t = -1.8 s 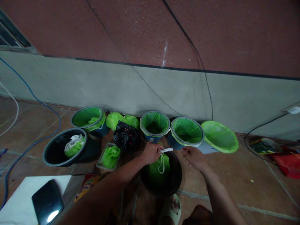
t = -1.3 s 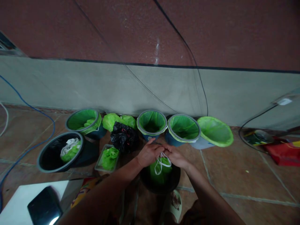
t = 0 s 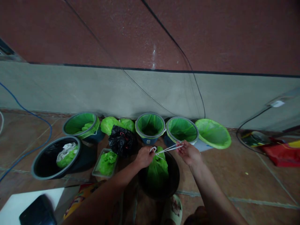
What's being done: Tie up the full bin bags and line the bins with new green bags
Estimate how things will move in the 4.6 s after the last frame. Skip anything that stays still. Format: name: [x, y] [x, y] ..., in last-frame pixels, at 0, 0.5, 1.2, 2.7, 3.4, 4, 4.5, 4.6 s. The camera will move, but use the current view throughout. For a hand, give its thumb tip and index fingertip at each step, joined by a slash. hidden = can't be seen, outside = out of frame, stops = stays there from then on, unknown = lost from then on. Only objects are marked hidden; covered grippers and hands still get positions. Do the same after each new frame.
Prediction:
left hand: [154, 153]/[154, 157] [155, 151]/[155, 157] [144, 138]/[145, 140] [158, 155]/[159, 152] [162, 151]/[161, 160] [155, 142]/[159, 146] [156, 144]/[158, 150] [156, 145]/[159, 148]
right hand: [182, 141]/[183, 144] [180, 139]/[179, 141] [183, 141]/[184, 142] [166, 145]/[162, 144] [157, 150]/[154, 149] [164, 144]/[165, 143] [157, 154]/[153, 147] [155, 156]/[151, 147]

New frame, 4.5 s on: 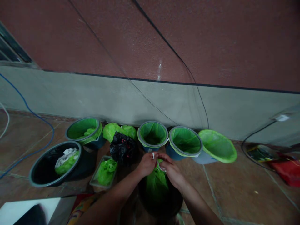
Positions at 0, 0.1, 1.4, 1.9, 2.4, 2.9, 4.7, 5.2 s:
green bin bag with white drawstring: [157, 181] [157, 182] [156, 185] [157, 185] [157, 185] [157, 179] [134, 172] [113, 133]
left hand: [160, 154]/[161, 161] [160, 155]/[163, 159] [157, 155]/[157, 157] [153, 166]/[157, 165] [152, 166]/[154, 169] [146, 182]/[148, 173] unknown
right hand: [161, 165]/[157, 157] [159, 168]/[154, 158] [155, 166]/[154, 168] [157, 166]/[158, 166] [160, 170]/[158, 169] [169, 166]/[166, 162] [135, 141]/[134, 139] [118, 131]/[119, 131]

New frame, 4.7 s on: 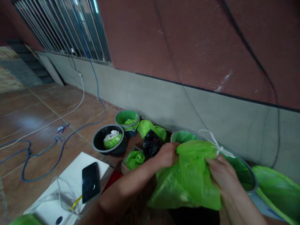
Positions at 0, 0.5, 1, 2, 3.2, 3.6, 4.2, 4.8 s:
green bin bag with white drawstring: [188, 176] [152, 129] [146, 132] [148, 138] hidden [147, 136] [142, 137] [142, 137]
right hand: [195, 148]/[188, 145] [159, 129]/[159, 129] [148, 139]/[147, 135] [153, 157]/[152, 148] [159, 149]/[160, 147] [156, 154]/[156, 154] unknown

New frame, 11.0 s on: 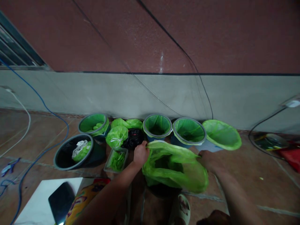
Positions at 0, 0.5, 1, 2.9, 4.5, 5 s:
empty green bin bag: [174, 166] [172, 174] [172, 174] [164, 179] [164, 174] [162, 170]
left hand: [146, 148]/[147, 147] [156, 153]/[158, 153] [161, 151]/[162, 152] [153, 156]/[154, 154] [145, 148]/[147, 151] [147, 146]/[149, 148]
right hand: [196, 159]/[198, 161] [175, 156]/[175, 150] [178, 152]/[176, 153] [179, 162]/[178, 158] [175, 154]/[175, 158] [173, 150]/[173, 153]

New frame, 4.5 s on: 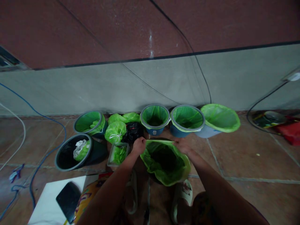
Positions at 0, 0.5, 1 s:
left hand: [144, 140]/[146, 142] [146, 137]/[148, 139] [147, 148]/[147, 149]

